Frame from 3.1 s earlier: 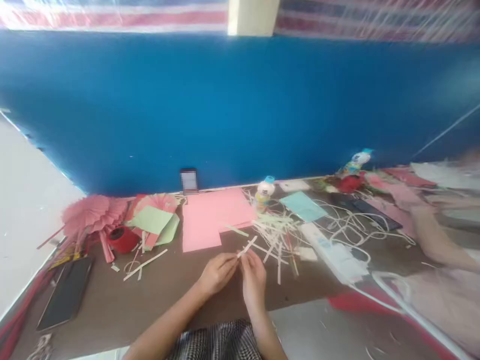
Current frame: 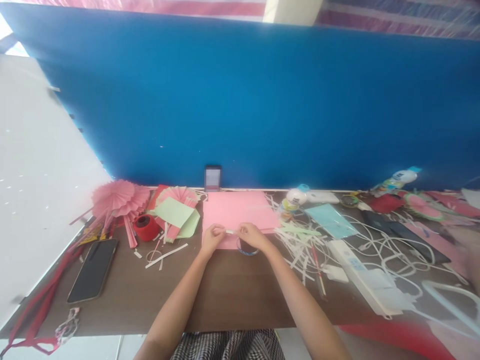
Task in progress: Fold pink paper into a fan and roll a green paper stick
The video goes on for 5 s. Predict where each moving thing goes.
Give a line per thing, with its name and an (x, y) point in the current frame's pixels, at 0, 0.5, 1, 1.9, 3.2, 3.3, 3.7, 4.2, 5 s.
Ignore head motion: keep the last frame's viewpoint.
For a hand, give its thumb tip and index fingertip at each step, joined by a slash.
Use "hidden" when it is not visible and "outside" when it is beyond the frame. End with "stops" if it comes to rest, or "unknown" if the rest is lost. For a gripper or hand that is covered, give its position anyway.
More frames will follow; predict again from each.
roll of white double-sided tape: (248, 250) (248, 251) (248, 252) (250, 246) (248, 241) (249, 241) (250, 238) (252, 238) (247, 237)
left hand: (225, 232)/(224, 229) (225, 232)/(224, 229) (225, 232)/(224, 229) (224, 230)/(218, 230) (220, 225)/(226, 224) (219, 224)/(226, 225) (213, 221)/(220, 221) (213, 221)/(221, 222) (220, 224)/(228, 222)
right hand: (236, 232)/(240, 236) (236, 232)/(240, 236) (236, 232)/(241, 236) (243, 235)/(240, 230) (243, 240)/(236, 242) (244, 242)/(237, 242) (250, 240)/(240, 237) (251, 242)/(241, 237) (247, 240)/(237, 234)

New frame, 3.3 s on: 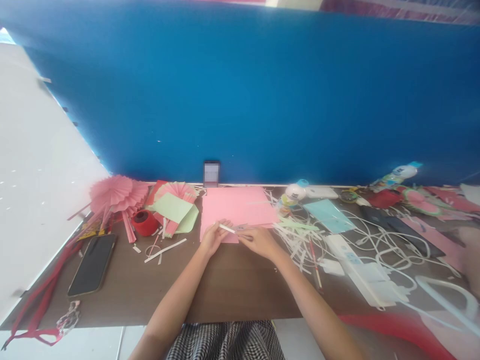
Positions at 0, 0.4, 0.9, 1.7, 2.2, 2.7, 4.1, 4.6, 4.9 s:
roll of white double-sided tape: (247, 236) (248, 233) (250, 233) (245, 232) (245, 233) (247, 233) (256, 236) (272, 237) (272, 235)
narrow green paper strip: (228, 229) (227, 226) (226, 226) (222, 222) (220, 224) (220, 224) (235, 240) (224, 246) (228, 245)
left hand: (218, 219)/(225, 220) (212, 216)/(219, 217) (212, 216)/(220, 217) (219, 219)/(227, 217) (222, 221)/(227, 219) (219, 220)/(225, 216) (242, 240)/(246, 243) (246, 225)/(244, 221) (250, 205)/(247, 204)
right hand: (242, 237)/(235, 237) (248, 235)/(239, 232) (249, 237)/(240, 232) (245, 235)/(235, 229) (245, 237)/(234, 232) (244, 234)/(239, 229) (254, 244)/(247, 239) (272, 237)/(269, 230) (270, 236)/(265, 229)

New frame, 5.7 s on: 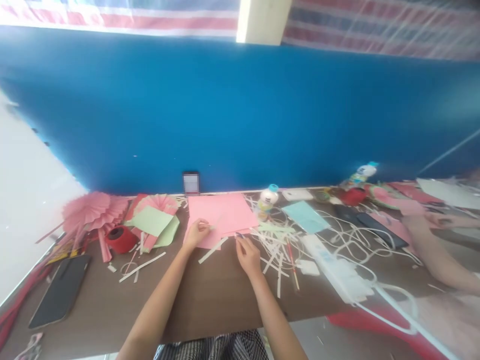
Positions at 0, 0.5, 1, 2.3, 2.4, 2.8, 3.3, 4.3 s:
roll of white double-sided tape: (241, 242) (217, 241) (210, 235) (206, 237) stops
left hand: (211, 229)/(208, 225) (205, 236)/(202, 233) (202, 230)/(196, 228) (200, 227)/(194, 229) stops
right hand: (239, 243)/(234, 238) (212, 236)/(210, 240) (207, 230)/(205, 232) (205, 227)/(204, 231) (205, 227)/(204, 231) (205, 226)/(203, 230) (201, 230)/(199, 232) (205, 228)/(203, 230)

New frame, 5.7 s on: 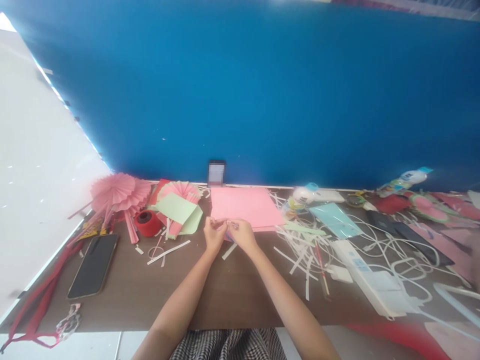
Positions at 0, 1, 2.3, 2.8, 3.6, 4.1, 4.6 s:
roll of white double-sided tape: (229, 233) (235, 229) (231, 229) (232, 229) (230, 230) (240, 231) (241, 231)
left hand: (227, 223)/(216, 225) (228, 223)/(228, 216) (225, 220)/(228, 218) (224, 221)/(227, 218) (222, 219)/(226, 217) (219, 216)/(222, 213) (217, 215)/(221, 214)
right hand: (230, 223)/(225, 223) (235, 224)/(229, 220) (233, 223)/(227, 219) (234, 223)/(228, 219) (232, 225)/(226, 219) (237, 227)/(231, 224) (239, 227)/(233, 223)

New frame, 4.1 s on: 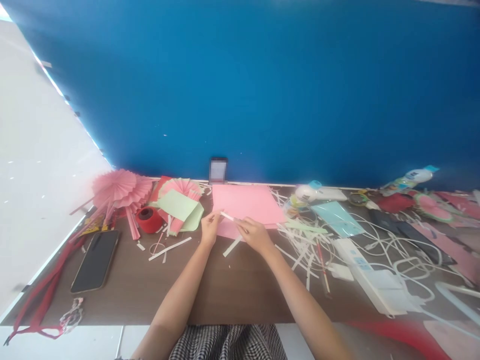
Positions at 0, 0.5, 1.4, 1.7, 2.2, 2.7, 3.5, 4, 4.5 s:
narrow pink paper strip: (224, 215) (224, 215) (222, 215) (221, 215) (220, 215) (221, 213) (218, 212) (220, 213) (230, 226)
left hand: (220, 214)/(223, 211) (219, 212)/(223, 211) (220, 212)/(223, 210) (217, 211)/(221, 210) (215, 209)/(218, 209) (224, 214)/(228, 212) (216, 210)/(223, 209) (226, 214)/(227, 211) (238, 230)/(242, 226)

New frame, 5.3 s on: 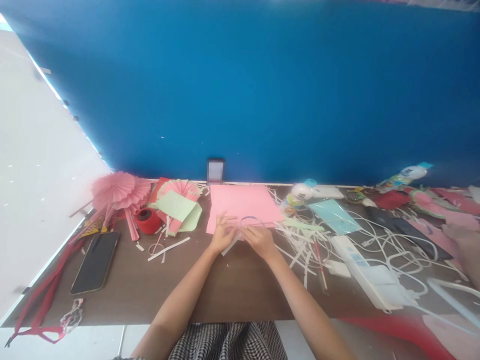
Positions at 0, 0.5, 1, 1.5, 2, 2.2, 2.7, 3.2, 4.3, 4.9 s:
roll of white double-sided tape: (251, 223) (274, 220) (266, 225) (263, 224) (275, 220) stops
narrow pink paper strip: (231, 224) (232, 218) (233, 221) (227, 215) (227, 221) (227, 223) (237, 218) (238, 221) stops
left hand: (237, 228)/(240, 232) (234, 223)/(239, 224) (232, 220)/(237, 222) (225, 211)/(228, 212) unknown
right hand: (245, 231)/(240, 230) (273, 231)/(269, 223) (276, 223)/(268, 231) (260, 223)/(265, 234) (246, 226)/(246, 219) (231, 233)/(232, 223) (251, 222)/(248, 219) (244, 224)/(240, 222) stops

